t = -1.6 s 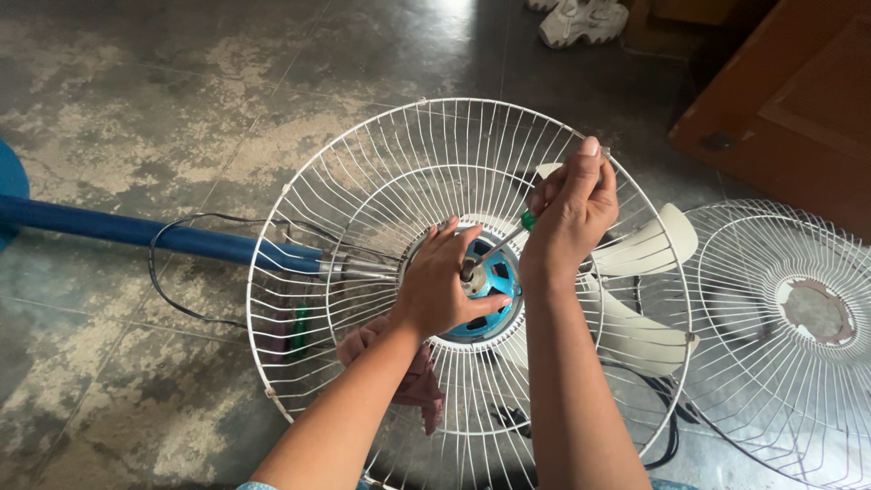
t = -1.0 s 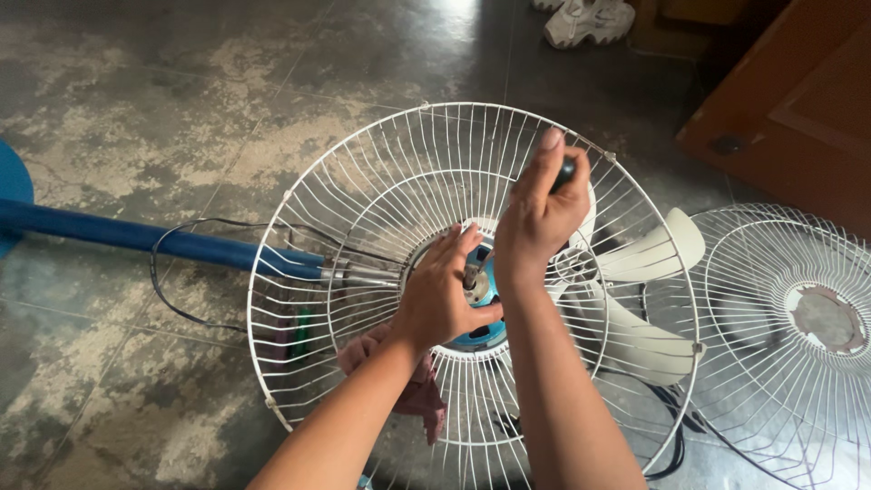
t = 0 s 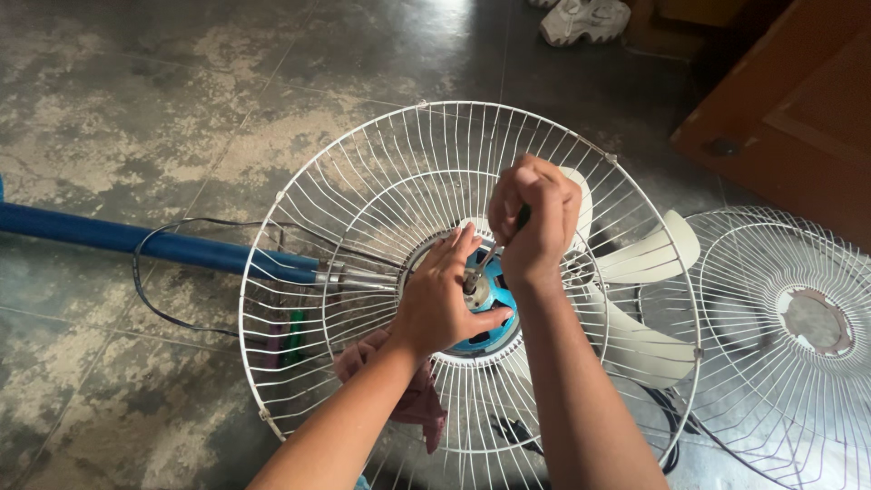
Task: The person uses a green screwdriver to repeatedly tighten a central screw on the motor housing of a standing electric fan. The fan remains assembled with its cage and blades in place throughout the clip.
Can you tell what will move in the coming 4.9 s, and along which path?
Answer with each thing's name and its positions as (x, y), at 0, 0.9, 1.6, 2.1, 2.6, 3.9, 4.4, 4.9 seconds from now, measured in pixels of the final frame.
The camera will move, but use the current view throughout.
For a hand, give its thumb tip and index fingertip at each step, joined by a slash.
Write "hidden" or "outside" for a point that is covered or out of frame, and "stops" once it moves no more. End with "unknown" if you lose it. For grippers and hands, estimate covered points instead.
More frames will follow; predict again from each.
green-handled screwdriver: (512, 229) (533, 242) (529, 229) (517, 237) (540, 241) (534, 245) (526, 245) (503, 229)
right hand: (530, 170)/(521, 211) (607, 170)/(574, 197) (556, 168)/(536, 193) (540, 177)/(527, 216) (613, 175)/(582, 197) (586, 182)/(554, 209) (583, 186)/(554, 216) (526, 171)/(511, 186)

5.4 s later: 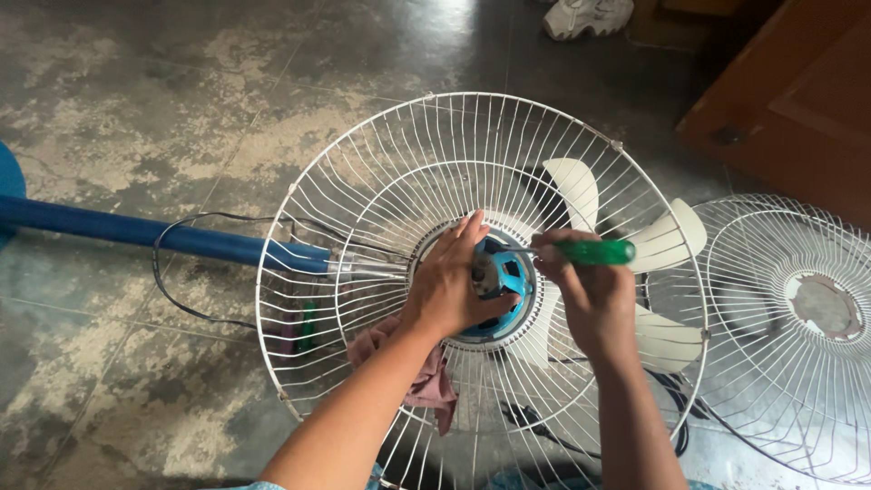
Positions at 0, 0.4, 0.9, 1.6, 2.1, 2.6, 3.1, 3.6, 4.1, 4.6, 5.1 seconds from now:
green-handled screwdriver: (566, 252) (591, 278) (586, 278) (545, 209) (550, 217) (544, 207) (537, 206) (527, 218) (532, 225) (521, 213) (475, 223)
left hand: (521, 297)/(472, 207) (520, 299)/(474, 208) (523, 302)/(473, 208) (514, 297)/(474, 211) (513, 296)/(473, 208) (513, 298)/(474, 211) (508, 218)/(522, 162) (552, 217)/(582, 195) (565, 226)/(575, 195) (535, 213)/(545, 154) (470, 213)/(468, 179)
right hand: (557, 250)/(550, 236) (584, 271)/(581, 261) (570, 273)/(570, 262) (532, 214)/(534, 203) (531, 224)/(532, 213) (528, 213)/(528, 205) (523, 222)/(520, 209) (515, 238)/(520, 225) (511, 244)/(515, 232) (513, 243)/(521, 215) (473, 308)/(502, 243)

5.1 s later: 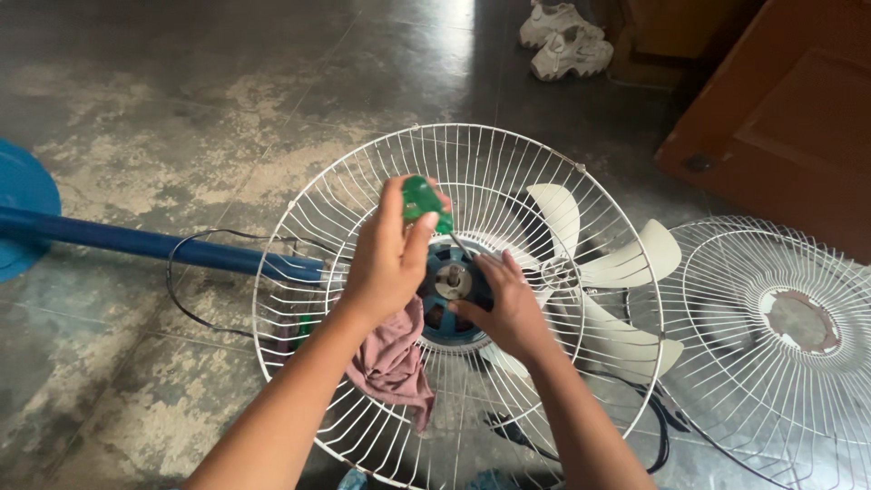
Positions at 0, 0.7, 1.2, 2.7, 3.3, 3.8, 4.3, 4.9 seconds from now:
green-handled screwdriver: (438, 220) (435, 239) (438, 241) (462, 258) (462, 239) (440, 240) (446, 244) (471, 247)
left hand: (433, 212)/(431, 184) (423, 231)/(423, 201) (435, 233)/(426, 205) (469, 259)/(465, 229) (472, 244)/(469, 210) (442, 243)/(442, 218) (453, 249)/(452, 223) (482, 250)/(482, 221)

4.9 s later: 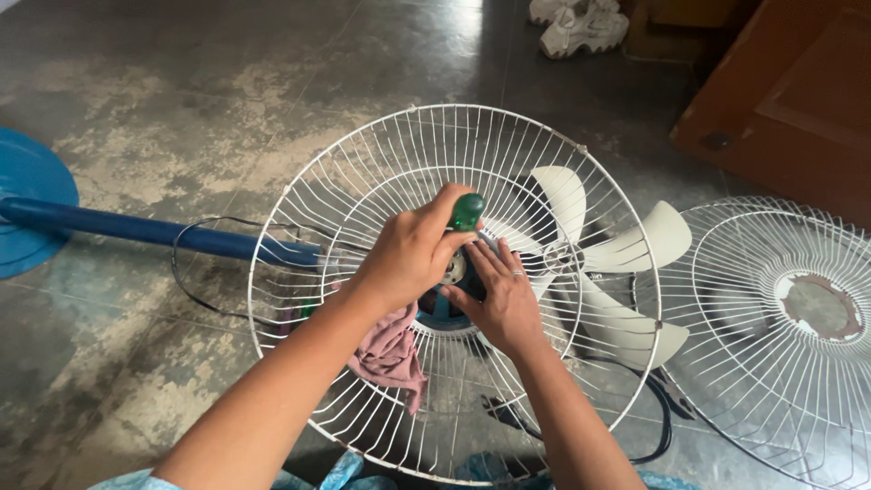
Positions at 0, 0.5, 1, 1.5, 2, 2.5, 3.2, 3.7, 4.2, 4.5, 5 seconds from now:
green-handled screwdriver: (461, 227) (461, 217) (447, 222) (453, 232) (466, 229) (484, 229) (469, 231) (484, 220) (446, 217) (414, 224) (414, 241)
left hand: (473, 231)/(472, 200) (468, 225)/(475, 187) (452, 231)/(456, 203) (462, 239)/(466, 211) (477, 234)/(478, 204) (491, 235)/(497, 206) (480, 238)/(481, 211) (502, 230)/(485, 204) (470, 222)/(463, 204) (429, 226)/(429, 218) (428, 244)/(429, 239)

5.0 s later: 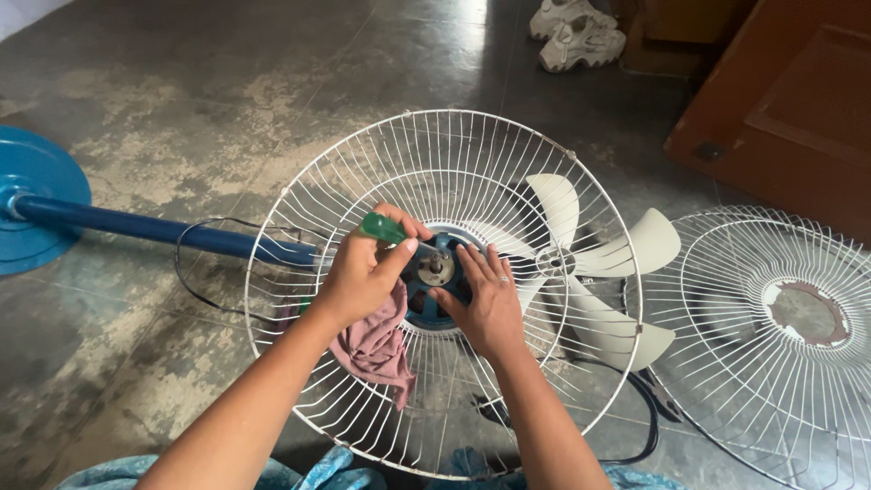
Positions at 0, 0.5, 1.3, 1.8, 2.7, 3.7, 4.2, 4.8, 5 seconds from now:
green-handled screwdriver: (400, 238) (404, 233) (423, 215) (432, 216) (411, 234) (462, 248) (438, 225) (411, 246) (408, 257)
left hand: (414, 242)/(414, 237) (418, 237)/(419, 230) (441, 227)/(438, 219) (452, 228)/(442, 218) (432, 236)/(428, 225) (476, 267)/(477, 243) (468, 239)/(444, 216) (431, 262)/(428, 244) (429, 269)/(425, 252)

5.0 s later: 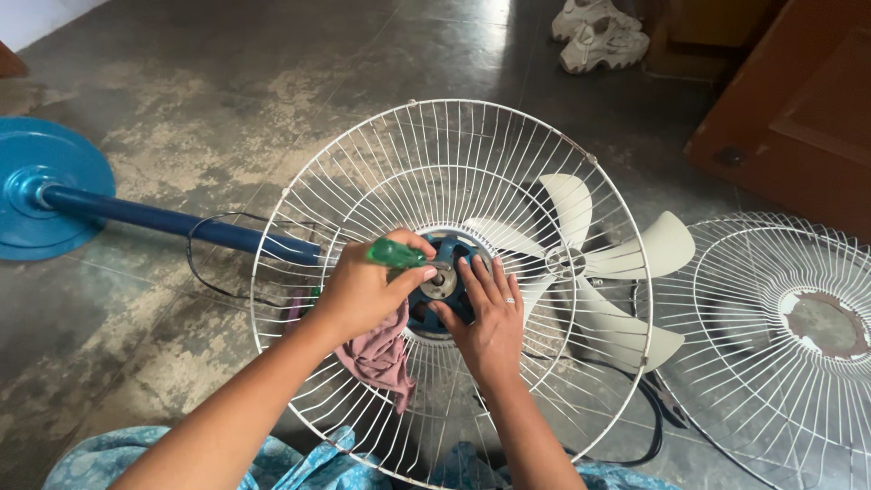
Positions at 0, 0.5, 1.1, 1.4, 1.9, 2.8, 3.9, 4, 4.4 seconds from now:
green-handled screwdriver: (411, 260) (413, 269) (423, 267) (434, 255) (426, 250) (442, 233) (448, 204) stops
left hand: (431, 273)/(428, 255) (433, 278)/(433, 262) (441, 280)/(443, 262) (453, 266)/(455, 258) (446, 263)/(441, 248) (459, 256)/(447, 243) (451, 225)/(452, 219) (454, 225)/(452, 216) (458, 227)/(458, 204)
right hand: (431, 306)/(465, 257) (432, 305)/(464, 258) (432, 306)/(465, 259) (432, 306)/(464, 258) (429, 305)/(462, 259) (440, 303)/(466, 259) (438, 180)/(448, 153) (439, 181)/(447, 156) (456, 179)/(449, 154)

